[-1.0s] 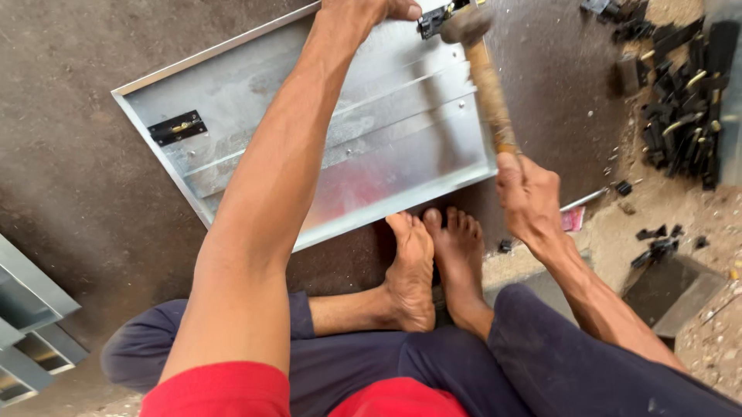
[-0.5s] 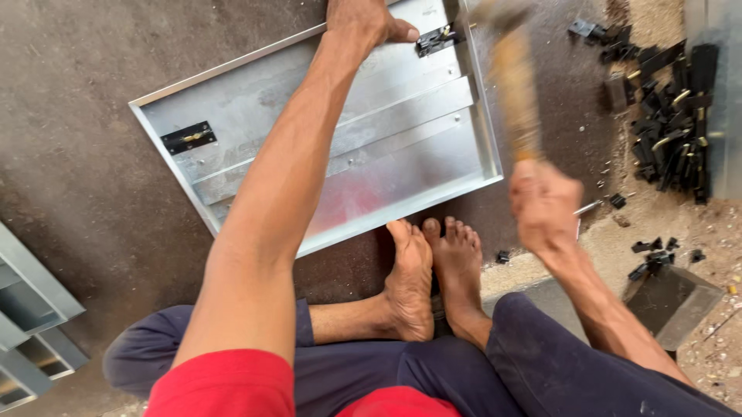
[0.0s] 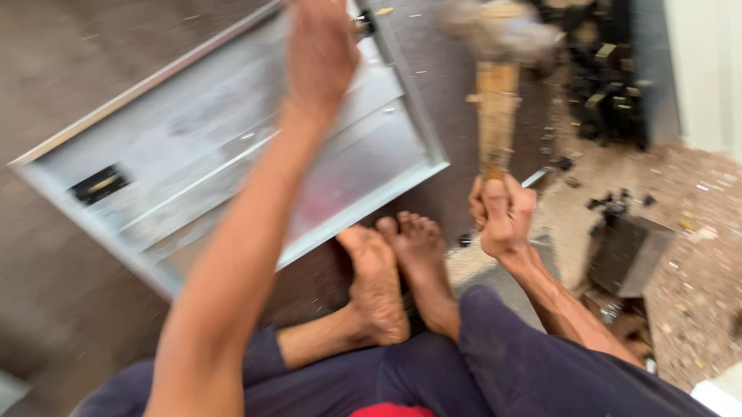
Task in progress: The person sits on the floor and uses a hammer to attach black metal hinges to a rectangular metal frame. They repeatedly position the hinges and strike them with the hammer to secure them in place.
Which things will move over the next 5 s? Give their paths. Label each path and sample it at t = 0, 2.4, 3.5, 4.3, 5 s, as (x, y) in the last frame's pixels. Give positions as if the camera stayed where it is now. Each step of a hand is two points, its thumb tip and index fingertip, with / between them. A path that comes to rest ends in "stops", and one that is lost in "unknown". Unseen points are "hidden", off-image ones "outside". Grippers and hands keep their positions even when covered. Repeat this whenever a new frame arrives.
wooden-handled hammer: (496, 93) (609, 3) (461, 142) stops
shiny galvanized metal frame panel: (238, 145) (238, 145) (238, 145) outside outside
right hand: (495, 176)/(481, 198) (513, 98)/(497, 112) (461, 166)/(467, 145) outside (16, 104)/(19, 84)

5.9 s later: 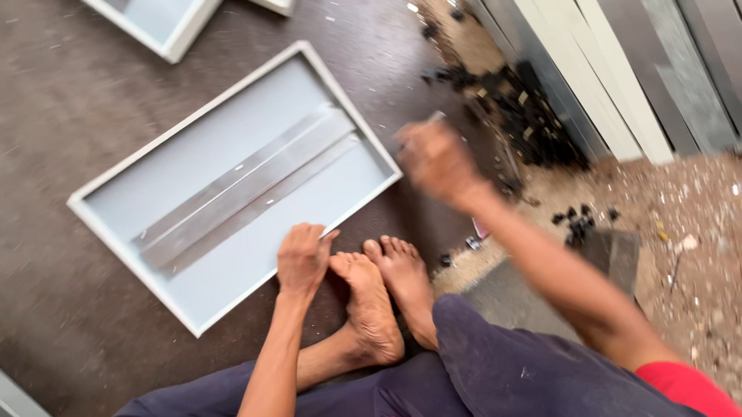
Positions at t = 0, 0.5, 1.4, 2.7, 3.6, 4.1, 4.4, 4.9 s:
wooden-handled hammer: (465, 192) (465, 192) (465, 192) (465, 192) (469, 186) (371, 157) (360, 152) (572, 161)
pale grey metal frame panel with white rim: (238, 188) (221, 185) (229, 222) stops
black hinge with brass pin: hidden (511, 100) (301, 238) (292, 145) (318, 139) stops
left hand: (335, 233)/(320, 232) (348, 204)/(339, 209) (293, 251)/(290, 245) (293, 163)/(282, 154) (324, 153)/(305, 149) (316, 147)/(306, 150) (319, 147)/(310, 149) (492, 201)/(502, 193)
right hand: (407, 149)/(404, 138) (516, 107)/(516, 105) (497, 185)/(495, 179) (312, 164)/(323, 155) (478, 213)/(489, 208) (392, 190)/(407, 207) (381, 183)/(400, 198) (557, 211)/(546, 234)

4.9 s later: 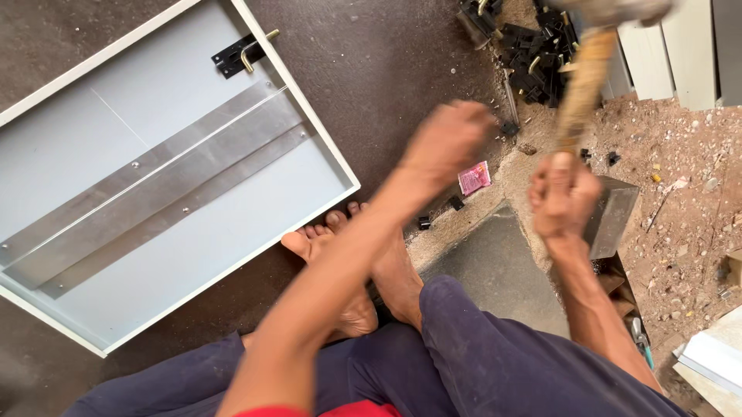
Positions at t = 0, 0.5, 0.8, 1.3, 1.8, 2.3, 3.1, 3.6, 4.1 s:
wooden-handled hammer: (586, 81) (613, 97) (450, 91) (569, 20) (351, 41) (444, 143) (448, 140) (426, 163) (409, 129)
black hinge with brass pin: hidden hidden hidden hidden hidden outside (478, 12) (449, 59) (418, 108)
slim steel punch: (510, 102) (430, 78) (367, 59) (219, 14) (172, 1) (473, 99) stops
left hand: (479, 131)/(493, 121) (509, 76)/(529, 57) (215, 15)/outside (244, 22)/outside (229, 1)/outside (460, 4)/outside (453, 76)/(432, 53) (446, 48)/(444, 46) (228, 27)/outside
right hand: (561, 159)/(538, 179) (579, 165)/(551, 187) (461, 170)/(457, 177) (455, 110)/(452, 136) (391, 106)/(411, 130) (456, 189)/(457, 208) (462, 183)/(465, 203) (449, 206)/(456, 205) (437, 190)/(446, 205)

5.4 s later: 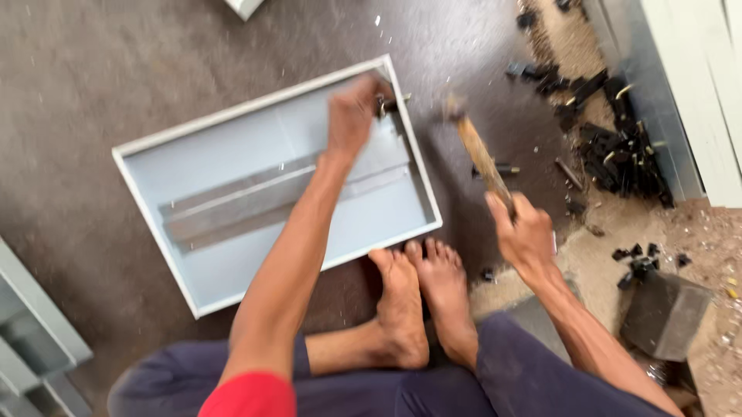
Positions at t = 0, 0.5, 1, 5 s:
wooden-handled hammer: (479, 156) (506, 184) (506, 184) (412, 141)
pale grey metal frame panel with white rim: (278, 188) (278, 188) (299, 195) (279, 181)
black hinge with brass pin: (386, 104) (386, 104) (390, 102) (366, 86)
thick steel cylinder punch: (378, 88) hidden hidden (560, 132)
left hand: (379, 85)/(382, 73) (369, 105)/(357, 101) (341, 275)/(331, 268) unknown
right hand: (492, 196)/(501, 206) (568, 162)/(573, 162) (443, 189)/(446, 184) (449, 187)/(451, 203)

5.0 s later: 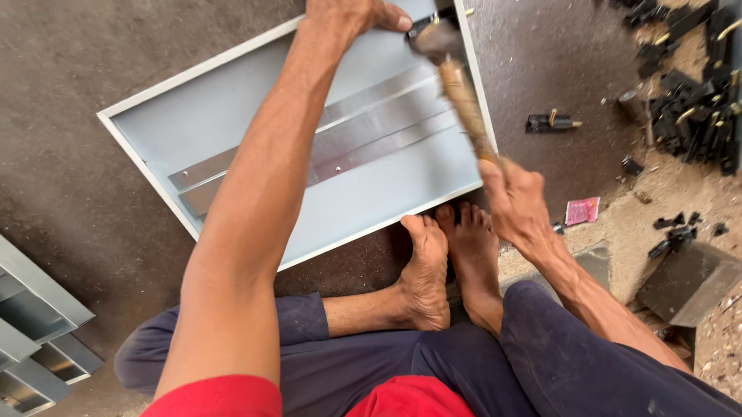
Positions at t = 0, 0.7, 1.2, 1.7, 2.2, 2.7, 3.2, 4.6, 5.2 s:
wooden-handled hammer: (461, 104) (513, 78) outside (552, 115) (586, 160) stops
pale grey metal frame panel with white rim: (313, 141) (313, 141) (313, 141) (313, 141) (294, 187) (204, 223) (336, 162) stops
black hinge with brass pin: (427, 28) (427, 28) (427, 28) (427, 28) (387, 127) outside (233, 253) stops
black hinge with brass pin: hidden hidden hidden hidden hidden hidden hidden (394, 131) (424, 135)
right hand: (499, 165)/(493, 181) (534, 169)/(519, 189) (598, 163)/(575, 171) (552, 184)/(553, 198) (504, 201)/(510, 182) (448, 224)/(457, 210) (636, 131)/(651, 101) (563, 157)/(559, 152) (458, 138)/(465, 135)

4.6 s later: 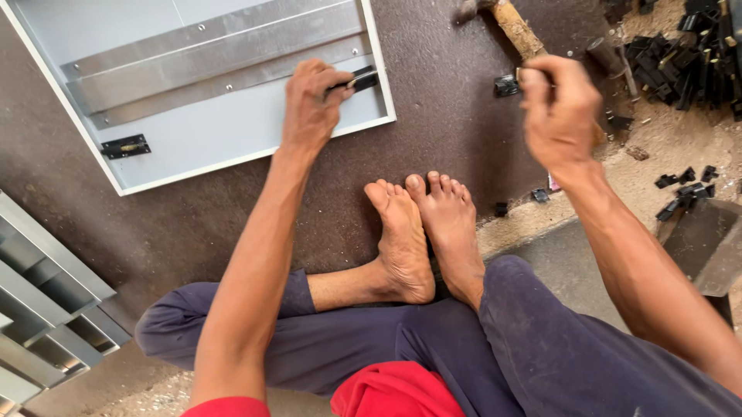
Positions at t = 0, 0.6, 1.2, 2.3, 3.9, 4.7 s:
wooden-handled hammer: (519, 35) (519, 35) (519, 35) (454, 74) (510, 178) (494, 63)
black hinge with brass pin: (359, 80) (388, 67) (412, 39) (389, 57) (365, 59) (365, 59)
slim steel punch: (628, 75) (628, 75) (628, 75) (628, 75) (410, 12) (393, 36)
left hand: (349, 87)/(351, 76) (374, 85)/(369, 67) (395, 69)/(388, 50) (392, 63)/(383, 67) (434, 26)/(446, 12) (397, 48)/(402, 32)
right hand: (534, 72)/(531, 69) (410, 68)/(419, 65) (426, 70)/(441, 70) (471, 128)/(478, 147) (527, 224)/(538, 203) (506, 133)/(514, 154)

